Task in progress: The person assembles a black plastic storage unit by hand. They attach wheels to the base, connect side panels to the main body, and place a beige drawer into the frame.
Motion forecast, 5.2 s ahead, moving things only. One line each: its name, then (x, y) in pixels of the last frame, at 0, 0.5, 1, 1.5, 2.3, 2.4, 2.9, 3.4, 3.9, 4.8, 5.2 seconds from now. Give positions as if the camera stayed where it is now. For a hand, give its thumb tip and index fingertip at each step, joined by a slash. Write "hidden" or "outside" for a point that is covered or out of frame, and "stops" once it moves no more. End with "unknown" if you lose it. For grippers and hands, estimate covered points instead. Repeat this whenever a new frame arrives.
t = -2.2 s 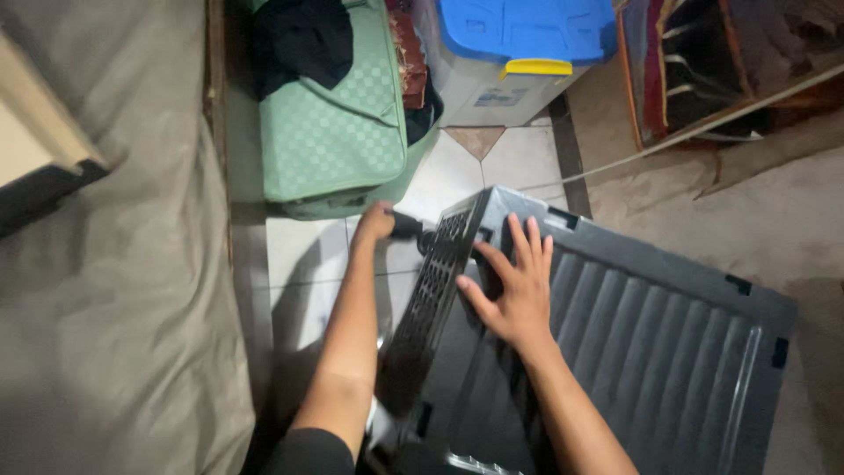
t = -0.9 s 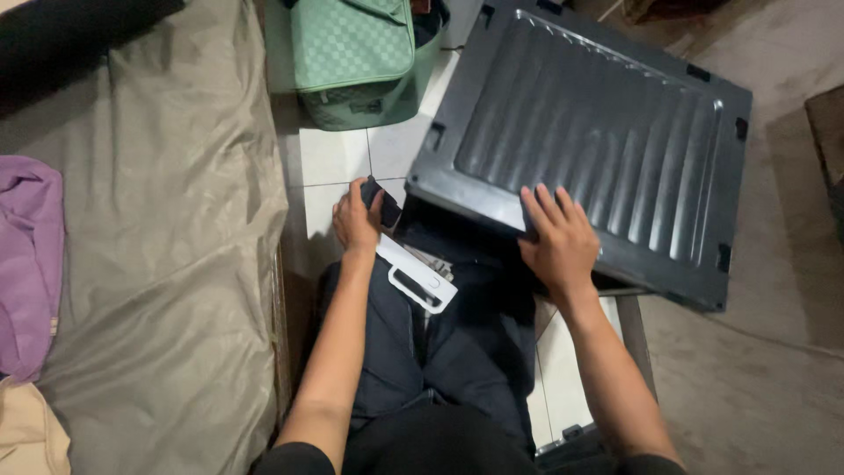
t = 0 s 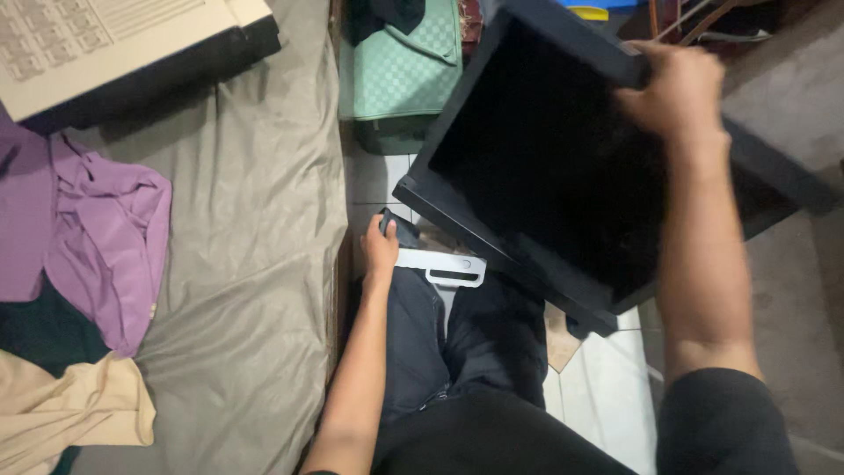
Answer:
black plastic storage unit: (593, 165) (622, 141) (589, 113) (605, 129) (618, 118) (618, 118) (618, 118) (618, 118) (618, 118) (632, 115) (627, 120)
black plastic wheel foot: (398, 230) (402, 237) (419, 242) (431, 209) (447, 200) (450, 203) (450, 190) (458, 182) (460, 182) (471, 168) (466, 174)
left hand: (393, 221)/(384, 218) (408, 222)/(392, 225) (432, 232)/(405, 213) (422, 193)/(414, 187) (443, 209)/(443, 211) (453, 222)/(426, 206) (444, 201)/(432, 185) (449, 182)/(441, 165) (449, 178)/(442, 161) (481, 139)/(475, 133) (453, 155)/(458, 142)
right hand: (624, 93)/(632, 50) (680, 55)/(701, 22) (529, 196)/(558, 178) (527, 196)/(555, 180) (458, 214)/(472, 197) (453, 207)/(465, 196) (451, 192)/(456, 180) (456, 188)/(464, 175) (456, 191)/(466, 179) (457, 180)/(455, 172) (467, 203)/(461, 192)

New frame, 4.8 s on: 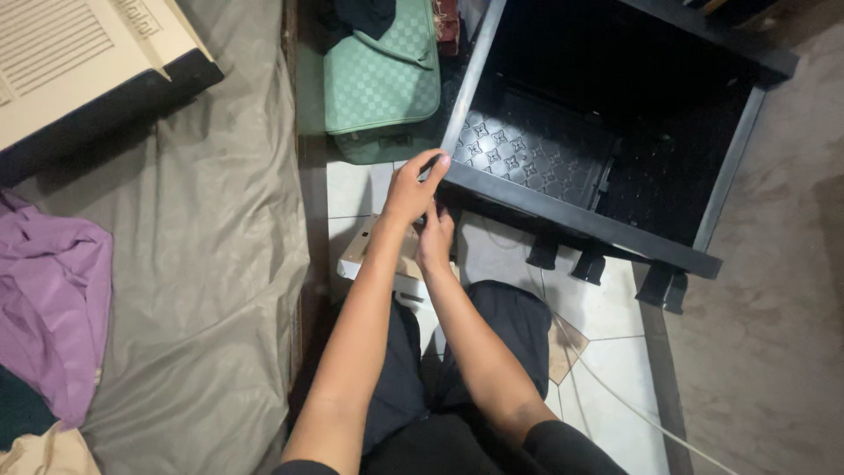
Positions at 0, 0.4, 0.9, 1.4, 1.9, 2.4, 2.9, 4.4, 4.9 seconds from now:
black plastic storage unit: (613, 125) (609, 129) (607, 130) (597, 136) (603, 194) (546, 199) (585, 200) (585, 200) (559, 193)
black plastic wheel foot: (430, 198) (423, 207) (449, 320) stops
beige drawer panel with white handle: (398, 263) (398, 263) (423, 278) (564, 368) (719, 441) (752, 315) (559, 195) (529, 201) (537, 172)
left hand: (446, 159)/(442, 150) (419, 175)/(425, 159) (445, 230)/(428, 157) (482, 208)/(490, 170) (516, 277)/(516, 248) (517, 300)/(507, 271) (443, 150)/(444, 137) (416, 99)/(417, 86) (435, 96)/(444, 79)
right hand: (429, 198)/(429, 187) (443, 219)/(439, 206) (444, 312)/(447, 291) (616, 426)/(627, 401) outside (774, 439)/(802, 419) (563, 288)/(560, 270) (588, 191)/(592, 168) (588, 165)/(597, 143)

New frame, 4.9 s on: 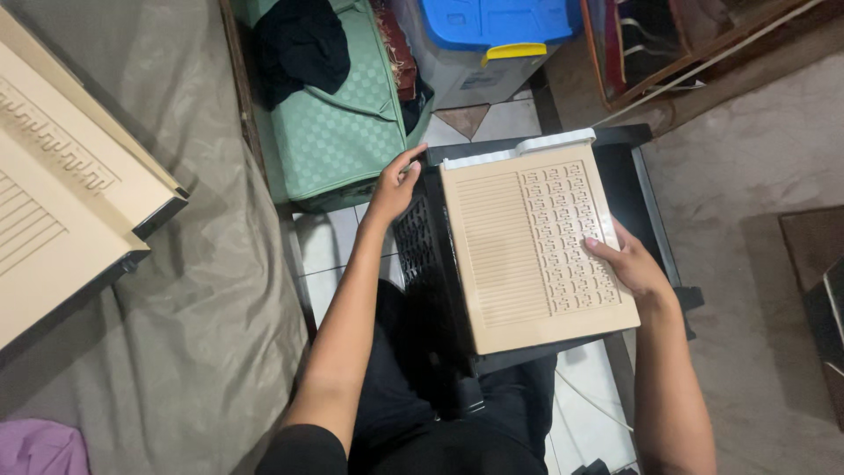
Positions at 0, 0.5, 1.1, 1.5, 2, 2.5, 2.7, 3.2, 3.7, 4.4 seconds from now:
black plastic storage unit: (554, 257) (559, 256) (563, 255) (568, 252) (556, 249) (554, 243) (557, 246) (557, 248) (553, 242) (550, 239)
beige drawer panel with white handle: (538, 247) (537, 233) (536, 241) (536, 239) (528, 249) (523, 247) (522, 249) (512, 249) stops
left hand: (418, 167)/(425, 148) (416, 186)/(417, 178) (425, 175)/(421, 153) (419, 169)/(427, 146) (416, 180)/(423, 149) (418, 176)/(424, 148) (424, 164)/(419, 146) (429, 167)/(427, 151) (418, 189)/(420, 147) (422, 143)/(426, 129)
right hand: (586, 241)/(585, 212) (591, 240)/(594, 201) (587, 251)/(594, 202) (577, 257)/(595, 192) (572, 256)/(580, 205) (568, 251)/(575, 202) (563, 250)/(570, 205) (468, 176)/(482, 149) (426, 185)/(437, 161) (422, 191)/(439, 164)

